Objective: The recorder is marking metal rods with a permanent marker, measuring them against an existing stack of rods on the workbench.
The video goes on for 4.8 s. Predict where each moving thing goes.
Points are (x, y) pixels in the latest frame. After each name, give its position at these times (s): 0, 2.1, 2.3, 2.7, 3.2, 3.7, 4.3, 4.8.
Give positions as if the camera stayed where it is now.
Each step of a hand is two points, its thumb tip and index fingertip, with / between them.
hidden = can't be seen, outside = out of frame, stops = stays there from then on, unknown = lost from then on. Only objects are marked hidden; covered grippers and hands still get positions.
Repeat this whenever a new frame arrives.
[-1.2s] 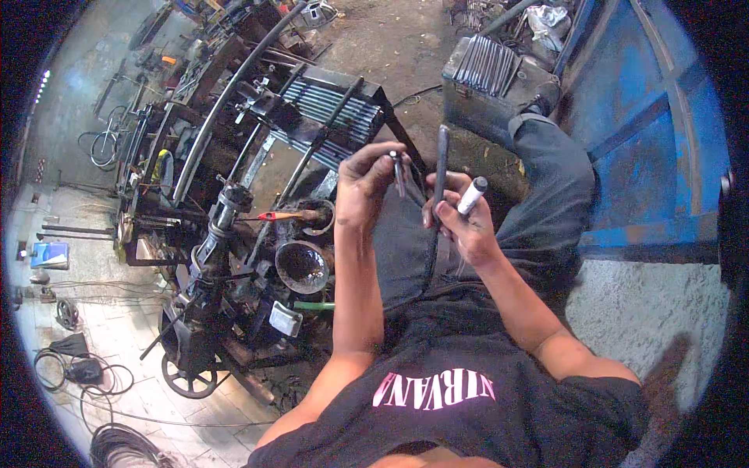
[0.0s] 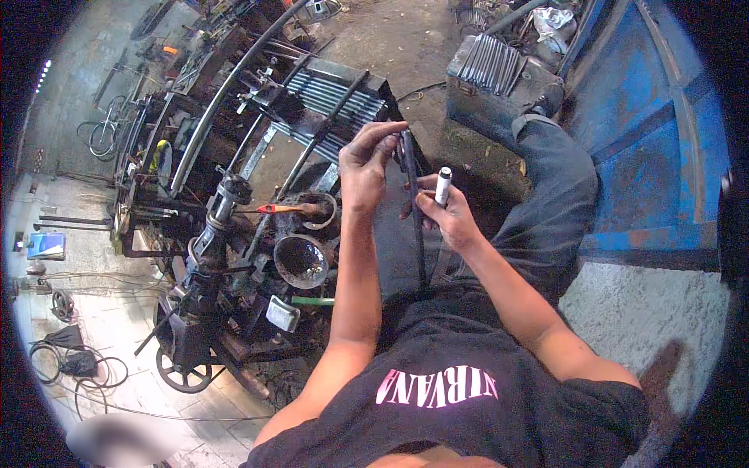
white permanent marker: (442, 187) (448, 204) (457, 199) (448, 191) (444, 198) (433, 215) (419, 217) (425, 211)
long dark metal rod: (417, 208) (415, 207) (414, 207) (412, 203) (407, 207) (393, 219) stops
short metal gauge pin: (401, 154) (402, 154) (401, 155) (340, 161) (320, 200) hidden hidden hidden
left hand: (395, 139)/(401, 127) (394, 138)/(402, 129) (393, 140)/(400, 130) (340, 157)/(343, 146) (321, 201)/(318, 197) (372, 149)/(371, 143) (359, 150)/(357, 147) (359, 151)/(359, 147)
right hand: (416, 198)/(413, 185) (423, 190)/(428, 179) (433, 186)/(438, 174) (426, 184)/(423, 170) (423, 190)/(419, 173) (409, 204)/(406, 182) (394, 208)/(398, 193) (397, 203)/(401, 188)

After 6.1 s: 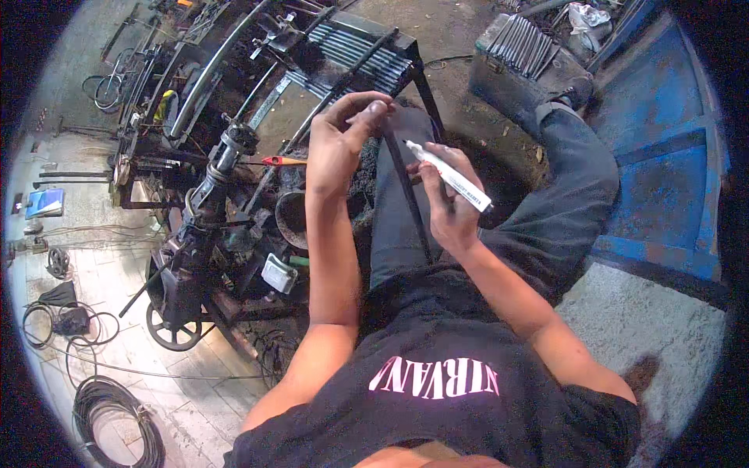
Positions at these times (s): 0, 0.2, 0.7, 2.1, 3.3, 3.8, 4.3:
white permanent marker: (449, 177) (449, 181) (440, 182) (481, 144) (560, 145) (593, 159) (578, 165)
long dark metal rod: (408, 184) (404, 184) (405, 187) (446, 147) (462, 101) (424, 107) (417, 113)
left hand: (380, 107)/(385, 99) (377, 108)/(375, 100) (376, 108)/(376, 101) (410, 128)/(417, 127) (473, 114)/(464, 95) (458, 120)/(427, 99) (462, 130)/(426, 108)
right hand: (423, 166)/(426, 152) (421, 172)/(425, 157) (413, 173)/(419, 153) (451, 150)/(462, 125) (549, 135)/(549, 111) (596, 161)/(581, 120) (560, 154)/(563, 140)

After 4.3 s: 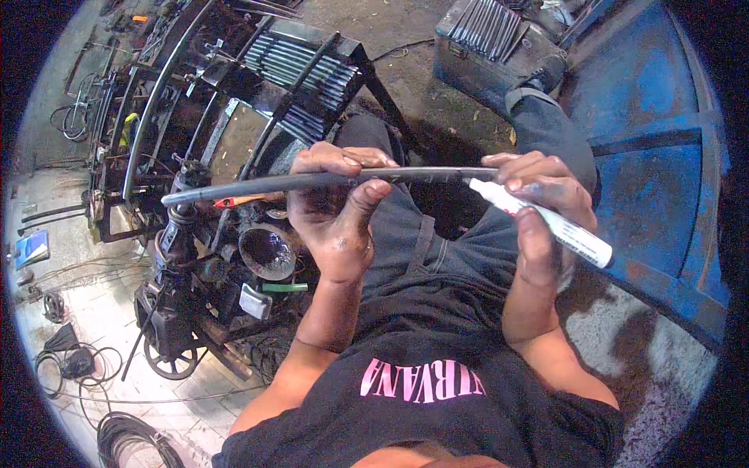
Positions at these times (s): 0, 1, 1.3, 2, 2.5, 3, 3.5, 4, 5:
white permanent marker: (541, 221) (531, 202) (528, 207) (526, 191) (521, 188) (517, 191) (534, 135) (500, 164) (400, 138)
long dark metal rod: (337, 178) (330, 178) (329, 176) (331, 168) (330, 169) (329, 178) (356, 144) (392, 120) (349, 108)
left hand: (397, 184)/(350, 164) (387, 179)/(340, 163) (379, 175)/(339, 159) (372, 159)/(349, 158) (361, 151)/(345, 170) (363, 151)/(340, 185) (345, 112)/(363, 138) (405, 105)/(401, 135) (358, 114)/(365, 120)
right hand: (518, 208)/(525, 189) (503, 187)/(506, 173) (496, 188)/(500, 176) (504, 174)/(501, 160) (493, 171)/(495, 160) (488, 172)/(491, 165) (531, 124)/(512, 100) (477, 160)/(479, 148) (391, 130)/(390, 121)

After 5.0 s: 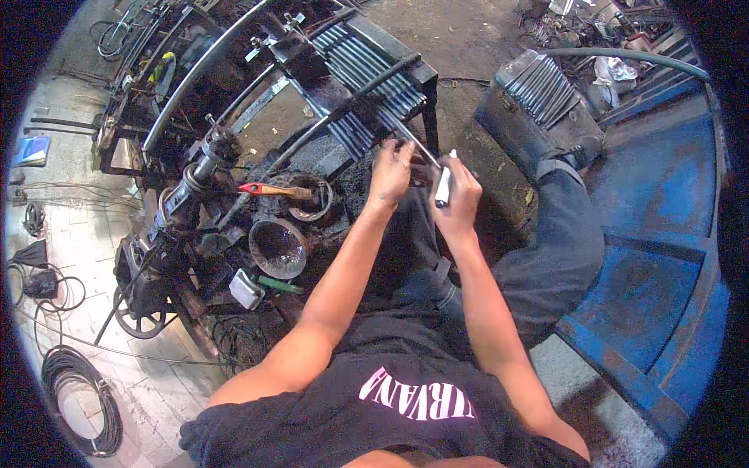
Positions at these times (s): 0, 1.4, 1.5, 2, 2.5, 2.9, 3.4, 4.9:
white permanent marker: (446, 180) (425, 130) (429, 131) (462, 178) (473, 190) (472, 190) (458, 187) (454, 217)
long dark metal rod: (405, 132) (359, 93) (359, 93) hidden hidden hidden hidden hidden
long dark metal rod: hidden hidden hidden hidden (317, 108) (352, 144) (433, 230) (418, 231)
left hand: (411, 141)/(413, 147) (380, 127)/(368, 114) (380, 127)/(370, 114) (360, 150)/(337, 140) (348, 142)/(341, 145) (388, 173)/(380, 183) (434, 309)/(421, 296) (347, 162)/(349, 155)
right hand: (439, 170)/(442, 161) (403, 128)/(422, 121) (404, 129)/(423, 122) (445, 168)/(450, 159) (458, 181)/(461, 172) (458, 180)/(461, 170) (440, 181)/(440, 168) (422, 200)/(427, 188)

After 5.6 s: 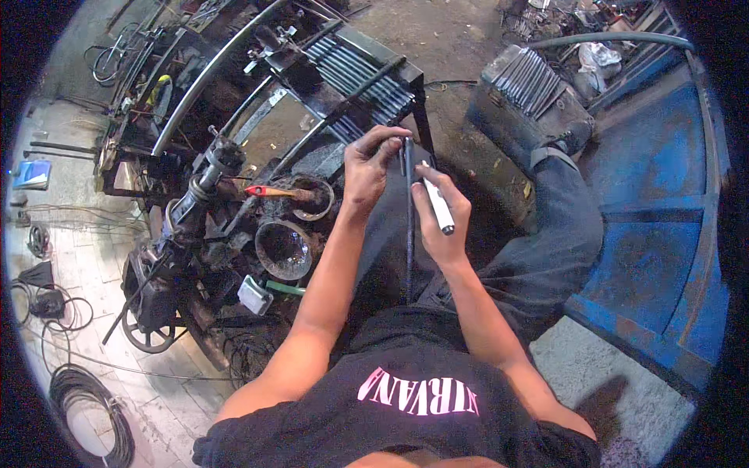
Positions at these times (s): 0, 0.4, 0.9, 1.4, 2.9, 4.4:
white permanent marker: (438, 202) (450, 216) (441, 217) (442, 218) (430, 218) (438, 216)
long dark metal rod: (410, 220) (409, 218) (408, 222) (408, 224) (392, 222) (394, 228)
left hand: (400, 140)/(408, 134) (401, 141)/(408, 136) (400, 142)/(408, 136) (396, 143)/(405, 138) (377, 143)/(376, 138) (378, 144)/(381, 139)
right hand: (418, 187)/(422, 167) (434, 202)/(433, 187) (424, 200)/(430, 191) (425, 202)/(431, 195) (415, 207)/(412, 198) (417, 206)/(419, 198)

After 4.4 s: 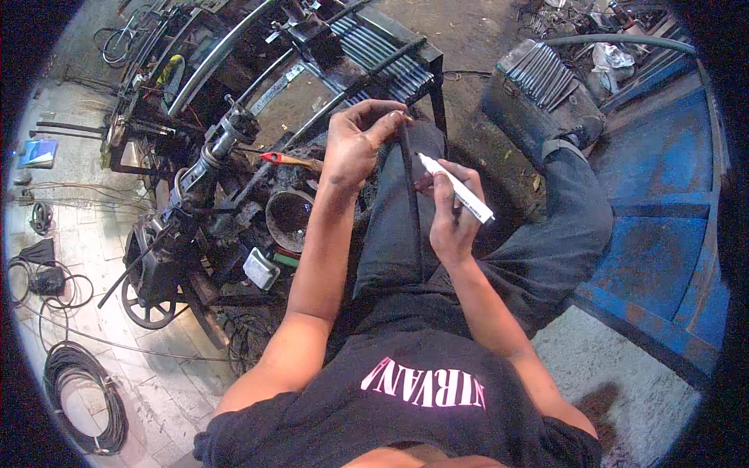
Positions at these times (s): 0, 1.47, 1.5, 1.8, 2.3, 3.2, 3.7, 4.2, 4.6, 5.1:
white permanent marker: (456, 188) (454, 189) (454, 189) (451, 189) (448, 194) (510, 196) (417, 244) (421, 237) (458, 160) (443, 162)
long dark metal rod: (413, 198) (411, 198) (412, 197) (408, 198) (406, 197) (494, 205) (402, 234) (402, 226) stops
short metal gauge pin: hidden hidden hidden hidden hidden hidden (353, 150) (399, 156) stops
left hand: (401, 114)/(404, 110) (403, 120)/(403, 110) (403, 120)/(403, 111) (395, 120)/(394, 112) (389, 118)/(390, 110) (349, 161)/(344, 154) (358, 148)/(356, 139) (402, 149)/(405, 143) stops
right hand: (437, 177)/(439, 169) (431, 181)/(432, 171) (433, 180)/(435, 170) (432, 179)/(433, 171) (431, 182)/(431, 167) (460, 193)/(500, 161) (407, 244)/(397, 231) (413, 234)/(405, 219) (449, 148)/(435, 147) (427, 156)/(425, 162)

